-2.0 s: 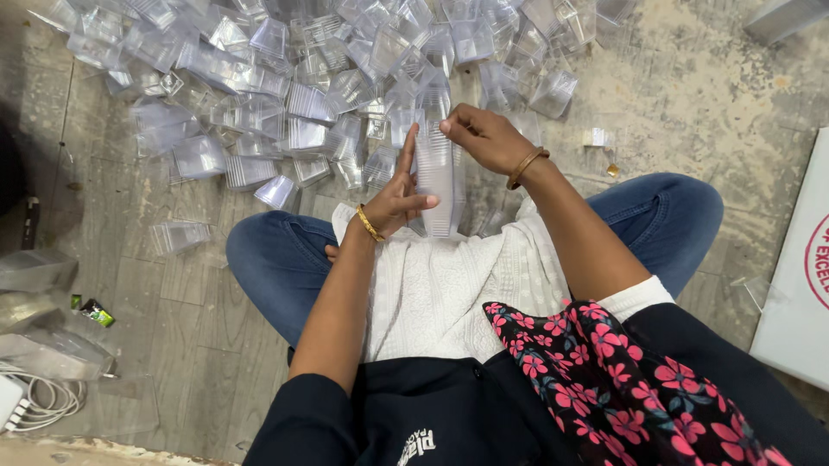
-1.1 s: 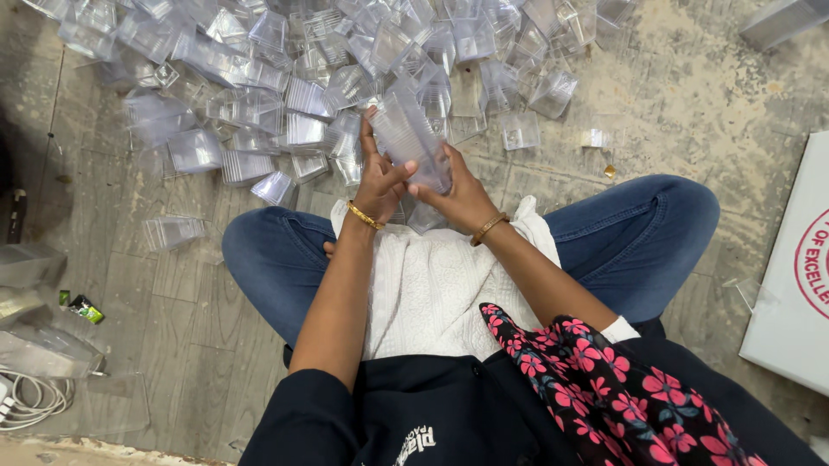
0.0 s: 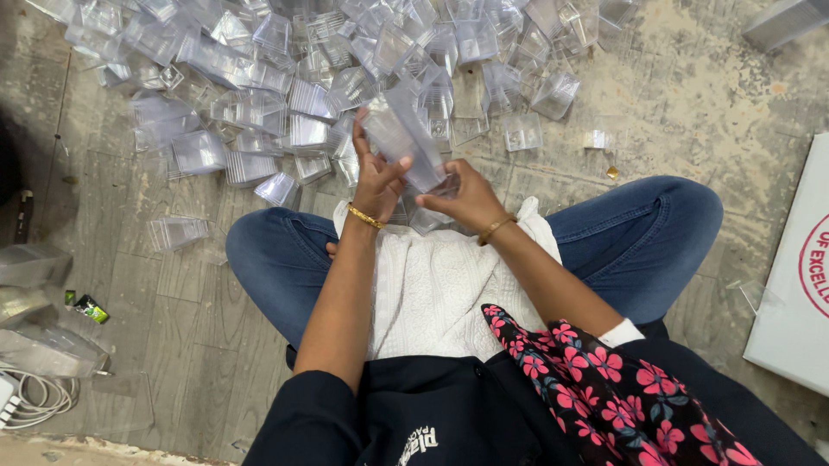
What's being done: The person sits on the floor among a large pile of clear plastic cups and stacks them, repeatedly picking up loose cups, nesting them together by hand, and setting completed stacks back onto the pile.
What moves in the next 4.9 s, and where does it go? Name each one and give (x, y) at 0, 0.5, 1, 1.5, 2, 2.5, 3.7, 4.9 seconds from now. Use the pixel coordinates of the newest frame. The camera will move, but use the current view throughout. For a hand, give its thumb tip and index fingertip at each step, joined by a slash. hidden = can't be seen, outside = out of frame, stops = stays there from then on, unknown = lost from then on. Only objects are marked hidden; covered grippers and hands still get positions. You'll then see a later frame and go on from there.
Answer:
tall stack of clear plastic cups: (405, 140) (459, 187) (443, 187) (407, 177) (416, 177) (420, 194) (771, 48) hidden
single clear plastic cup: hidden (498, 133) (602, 98) (625, 125) (629, 139) stops
left hand: (405, 163)/(360, 112) (461, 200)/(450, 144) (446, 184)/(437, 138) (379, 143)/(405, 124) (377, 143)/(411, 125) (397, 147)/(426, 140) (398, 193)/(405, 185) (392, 161)/(388, 142)
right hand: (422, 201)/(442, 173) (470, 130)/(500, 111) (586, 86)/(605, 71) (613, 102)/(650, 93) (594, 79)/(622, 52) (551, 49)/(551, 37) (735, 45)/(750, 66) (559, 89)/(562, 72)

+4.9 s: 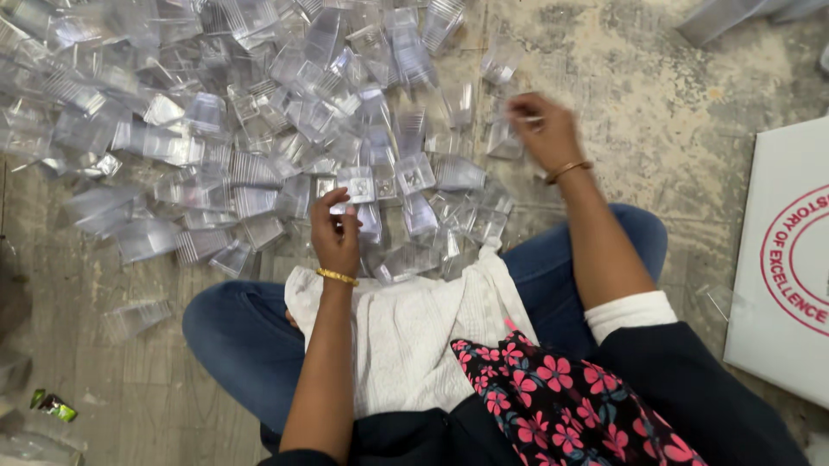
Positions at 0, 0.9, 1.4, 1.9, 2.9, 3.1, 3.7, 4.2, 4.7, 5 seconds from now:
short stack of clear plastic cups: hidden hidden (416, 207) (408, 210) (357, 216) (363, 216) (387, 235) (395, 223) (399, 233) (386, 234)
clear square plastic cup: hidden hidden hidden hidden (470, 164) (473, 164) (411, 212) (403, 212) (407, 222) (389, 226)
left hand: (350, 210)/(344, 192) (407, 199)/(402, 178) (413, 189)/(414, 175) (402, 187)/(400, 180) (331, 189)/(344, 188) (339, 188)/(347, 190) (385, 222)/(388, 187) (383, 218)/(394, 195) (392, 223)/(403, 199) (375, 208)/(385, 206)
right hand: (505, 119)/(506, 100) (501, 135)/(500, 134) (508, 172)/(500, 164) (474, 215)/(461, 193) (460, 179)/(478, 129) (461, 180)/(482, 137) (419, 213)/(421, 190) (422, 219)/(422, 198) (425, 232)/(416, 213) (469, 174)/(471, 154)

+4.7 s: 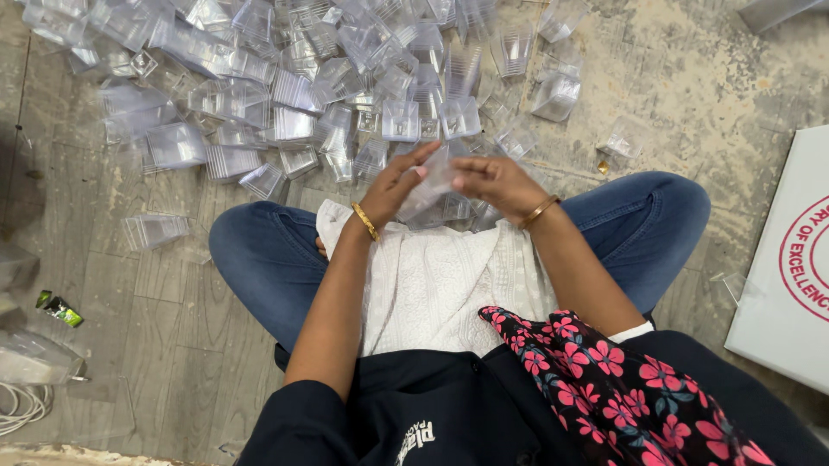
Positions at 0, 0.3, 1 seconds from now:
clear square plastic cup: (437, 175) (418, 176) (421, 182)
clear square plastic cup: (556, 96) (556, 96) (513, 114)
left hand: (423, 172)/(436, 151) (408, 155)/(417, 156) (422, 168)/(417, 160)
right hand: (455, 187)/(446, 169) (503, 137)/(508, 117) (527, 92)/(524, 88)

